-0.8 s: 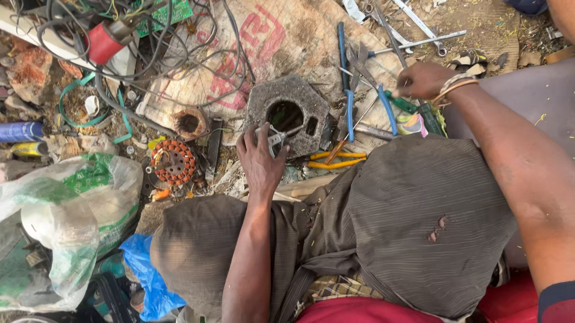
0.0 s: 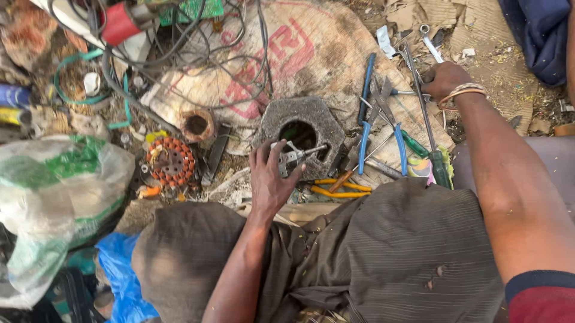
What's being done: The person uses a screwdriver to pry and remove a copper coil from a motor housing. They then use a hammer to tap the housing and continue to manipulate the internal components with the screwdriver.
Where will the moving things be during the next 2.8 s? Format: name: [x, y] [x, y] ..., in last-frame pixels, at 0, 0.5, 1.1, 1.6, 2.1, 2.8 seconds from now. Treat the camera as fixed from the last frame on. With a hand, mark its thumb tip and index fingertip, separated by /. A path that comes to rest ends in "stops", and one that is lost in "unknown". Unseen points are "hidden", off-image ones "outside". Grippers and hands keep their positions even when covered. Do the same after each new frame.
small metal motor part with shaft: [292, 158] [291, 153] [288, 146] [285, 151] [287, 153] [284, 155]
left hand: [303, 168]/[283, 141] [304, 162]/[280, 137] [303, 155]/[277, 133] [300, 161]/[274, 138] stops
right hand: [408, 88]/[417, 80] [414, 93]/[426, 84] [452, 69]/[457, 71] [430, 75]/[440, 71] [416, 88]/[438, 77] [468, 49]/[466, 50]

